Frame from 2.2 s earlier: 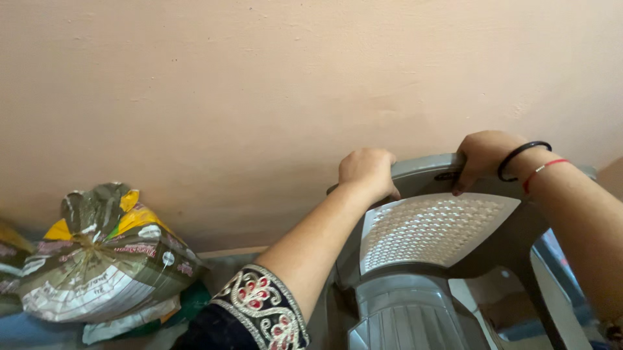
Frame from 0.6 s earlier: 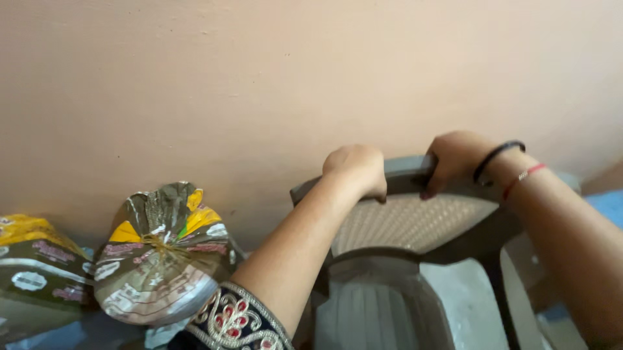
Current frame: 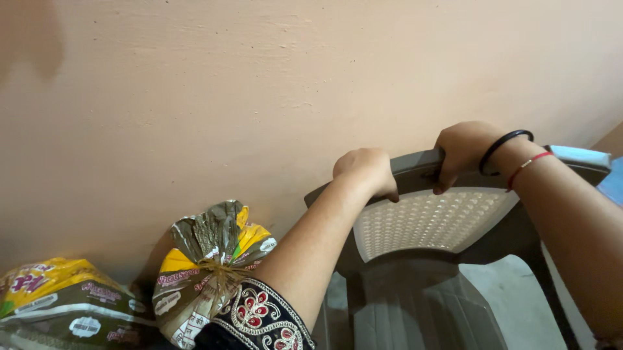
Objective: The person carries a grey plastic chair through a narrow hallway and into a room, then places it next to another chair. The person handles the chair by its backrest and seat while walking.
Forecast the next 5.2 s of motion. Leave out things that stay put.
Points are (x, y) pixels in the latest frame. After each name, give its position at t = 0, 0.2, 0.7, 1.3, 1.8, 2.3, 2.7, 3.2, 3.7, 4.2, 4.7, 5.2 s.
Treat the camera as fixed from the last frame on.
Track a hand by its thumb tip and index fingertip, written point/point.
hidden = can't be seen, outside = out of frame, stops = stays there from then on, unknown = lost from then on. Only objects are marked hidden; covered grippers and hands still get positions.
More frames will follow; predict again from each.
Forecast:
grey plastic chair: (421, 251) (413, 266) (402, 317) outside outside outside outside outside outside outside outside outside
left hand: (393, 203)/(378, 181) (382, 213)/(366, 191) (363, 260)/(352, 227) (337, 284)/(345, 249) (355, 349)/(374, 308) outside outside outside outside outside outside outside
right hand: (442, 194)/(451, 171) (433, 205)/(443, 180) (426, 256)/(440, 225) (394, 317)/(434, 298) outside outside outside outside outside outside outside outside

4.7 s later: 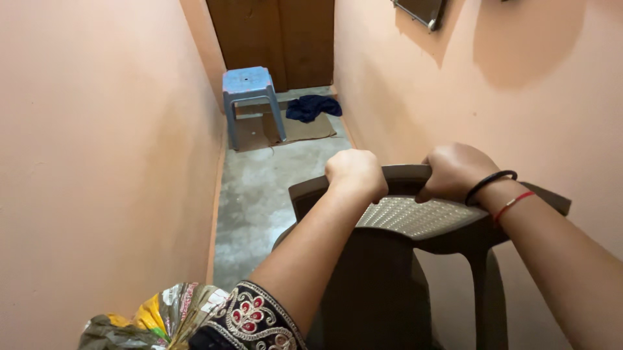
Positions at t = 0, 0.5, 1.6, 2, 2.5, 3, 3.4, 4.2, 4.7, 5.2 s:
grey plastic chair: (389, 239) (408, 256) (415, 322) (405, 341) outside outside outside outside outside outside
left hand: (374, 200)/(364, 182) (380, 210)/(368, 199) (383, 266)/(362, 229) (389, 285)/(371, 245) (418, 318)/(393, 272) outside/(391, 329) outside outside outside outside
right hand: (424, 203)/(427, 182) (429, 210)/(426, 186) (429, 265)/(432, 237) (439, 288)/(450, 260) (472, 325)/(492, 297) outside/(469, 314) outside/(450, 327) outside outside outside

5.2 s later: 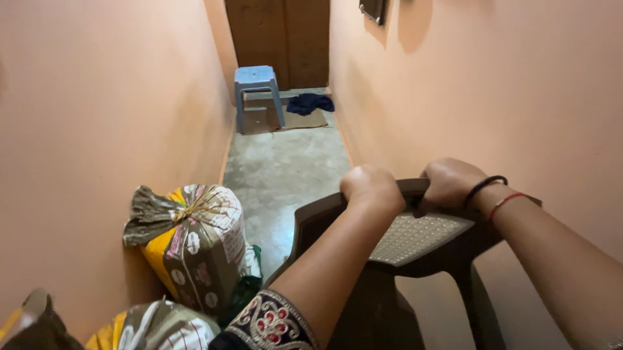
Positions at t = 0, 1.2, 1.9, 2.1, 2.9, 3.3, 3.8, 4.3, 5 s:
grey plastic chair: (382, 264) (329, 343) outside outside outside outside outside outside outside
left hand: (393, 204)/(382, 191) (301, 286)/(287, 257) outside/(366, 315) outside/(363, 331) outside outside outside outside outside
right hand: (422, 217)/(426, 199) (345, 275)/(354, 246) outside/(450, 348) outside outside outside outside outside outside

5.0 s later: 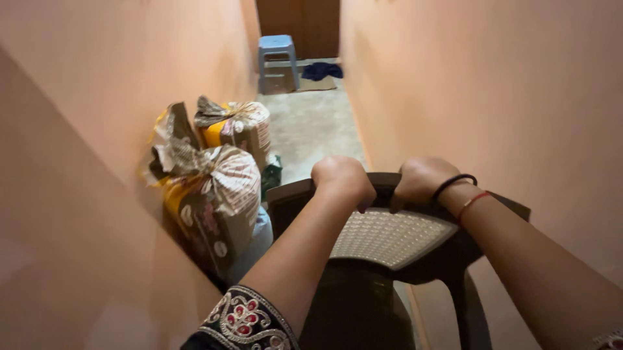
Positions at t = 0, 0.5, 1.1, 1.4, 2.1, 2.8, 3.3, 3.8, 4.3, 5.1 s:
grey plastic chair: (368, 262) (346, 310) (322, 349) outside outside outside outside outside outside outside
left hand: (362, 210)/(351, 193) (317, 253)/(294, 231) (294, 284)/(275, 254) (297, 307)/(284, 272) (362, 344)/(346, 304) outside outside outside outside outside
right hand: (396, 211)/(410, 194) (354, 243)/(359, 217) (339, 277)/(348, 244) (348, 308)/(362, 274) outside/(428, 315) outside outside outside outside outside

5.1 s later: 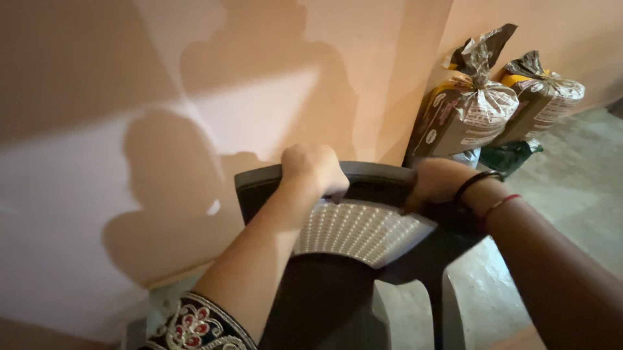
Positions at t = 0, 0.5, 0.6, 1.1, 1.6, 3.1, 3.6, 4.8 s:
grey plastic chair: (339, 259) (280, 283) (274, 286) (261, 307) (297, 322) outside outside outside
left hand: (335, 199)/(327, 187) (257, 229)/(240, 209) (255, 234)/(245, 218) (237, 246)/(229, 231) (279, 259)/(275, 246) outside outside outside
right hand: (406, 215)/(415, 197) (332, 226)/(346, 211) (334, 227)/(348, 212) (324, 248)/(345, 229) (364, 266)/(385, 248) outside outside outside

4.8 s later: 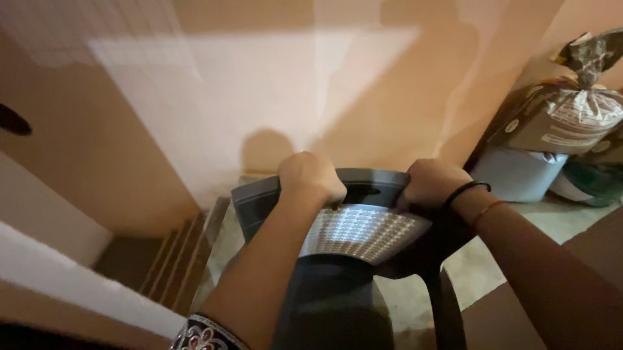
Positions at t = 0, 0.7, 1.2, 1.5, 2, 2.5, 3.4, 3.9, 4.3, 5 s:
grey plastic chair: (343, 261) (377, 286) (380, 296) (367, 316) outside outside outside outside outside outside
left hand: (334, 203)/(323, 189) (371, 222)/(358, 205) (384, 219)/(363, 205) (374, 242)/(356, 231) (283, 319)/(263, 309) outside/(233, 344) outside outside outside outside
right hand: (400, 210)/(415, 194) (435, 221)/(447, 203) (440, 225)/(447, 206) (434, 238)/(433, 211) (362, 289)/(363, 258) (338, 328)/(346, 289) outside outside outside outside

